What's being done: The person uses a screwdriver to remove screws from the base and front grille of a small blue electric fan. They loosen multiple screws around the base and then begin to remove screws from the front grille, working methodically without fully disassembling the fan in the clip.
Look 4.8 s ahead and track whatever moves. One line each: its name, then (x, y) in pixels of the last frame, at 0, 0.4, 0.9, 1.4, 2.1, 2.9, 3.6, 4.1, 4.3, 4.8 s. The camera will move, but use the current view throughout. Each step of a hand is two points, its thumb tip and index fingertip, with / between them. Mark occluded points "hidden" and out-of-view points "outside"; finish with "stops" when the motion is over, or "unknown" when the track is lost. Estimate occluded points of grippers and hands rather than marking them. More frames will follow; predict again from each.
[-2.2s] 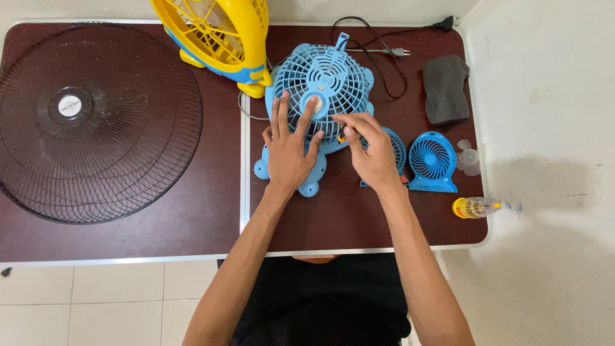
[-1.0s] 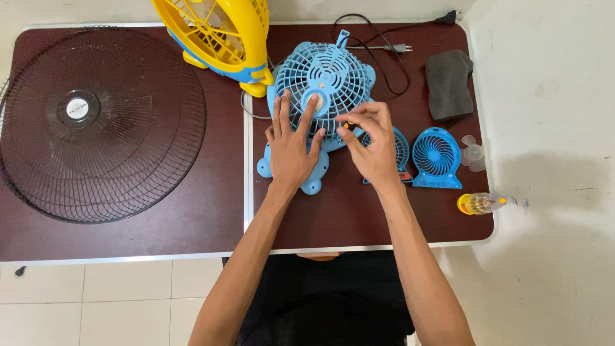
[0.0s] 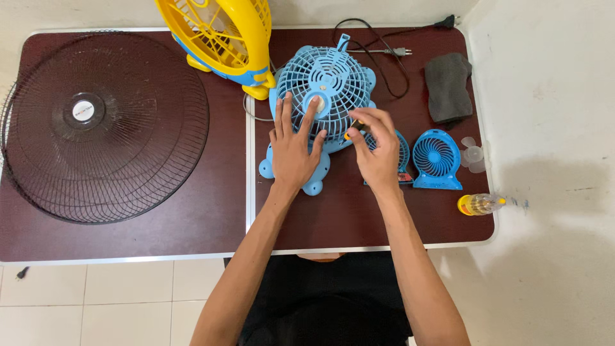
small black and yellow screwdriver: (352, 131) (352, 132) (355, 132) (385, 144) (391, 150) (294, 164) (319, 162) (372, 159) (397, 166) (424, 169)
left hand: (323, 133)/(316, 100) (323, 132)/(316, 99) (323, 132)/(316, 98) (329, 150)/(349, 139) (353, 138)/(354, 131) (262, 174)/(262, 169) (253, 161)/(256, 152) (320, 149)/(301, 109) (340, 147)/(334, 104) (370, 166)/(381, 148)
right hand: (349, 128)/(350, 114) (346, 130)/(352, 118) (361, 129)/(357, 116) (393, 143)/(397, 130) (399, 148)/(403, 136) (299, 159)/(296, 143) (325, 155)/(327, 141) (379, 154)/(384, 141) (401, 159)/(405, 146) (428, 161)/(434, 149)

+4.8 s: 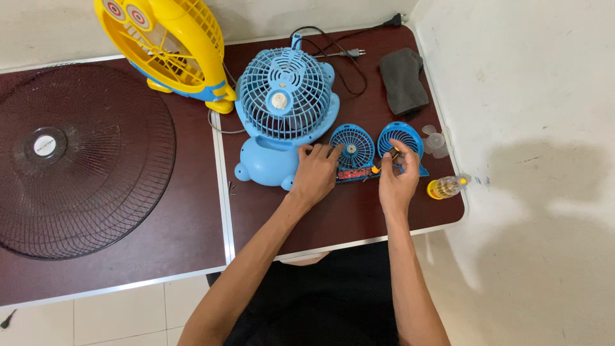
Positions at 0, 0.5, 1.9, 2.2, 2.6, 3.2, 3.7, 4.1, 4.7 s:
light blue bear-shaped electric fan: (283, 110) (285, 108) (274, 130) (266, 135) (261, 141) (258, 140) (259, 136) (252, 138) (251, 136)
small black and yellow screwdriver: (383, 162) (362, 152) (324, 146) (313, 148) (304, 158) (304, 162) (313, 168) (316, 155) (308, 144)
left hand: (334, 165)/(341, 146) (290, 136)/(275, 102) (265, 156)/(230, 109) (254, 157)/(223, 110) (247, 158)/(219, 111) (275, 153)/(232, 107) (267, 152)/(233, 101) (288, 156)/(277, 119) (290, 158)/(280, 121)
right hand: (386, 154)/(389, 141) (368, 143)/(360, 128) (286, 151)/(321, 123) (274, 158)/(315, 130) (271, 168)/(305, 141) (276, 167)/(304, 145) (301, 164)/(301, 152) (319, 145)/(318, 128) (304, 137)/(308, 131)

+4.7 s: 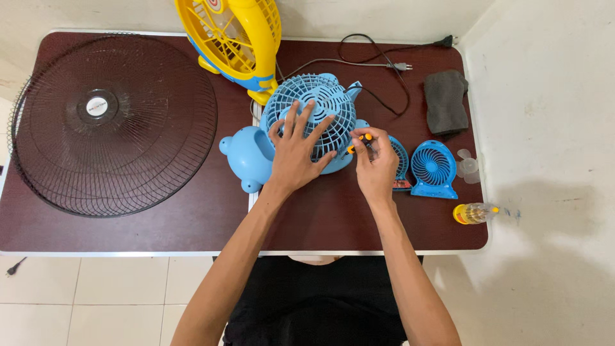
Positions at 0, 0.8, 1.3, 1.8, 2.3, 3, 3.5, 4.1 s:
left hand: (334, 156)/(334, 118) (317, 144)/(306, 111) stops
right hand: (354, 138)/(359, 133) (346, 143)/(346, 133) (354, 139)/(342, 130) (351, 140)/(345, 132) (354, 140)/(350, 138) (342, 145)/(343, 137) (358, 138)/(352, 125) (343, 145)/(344, 134)

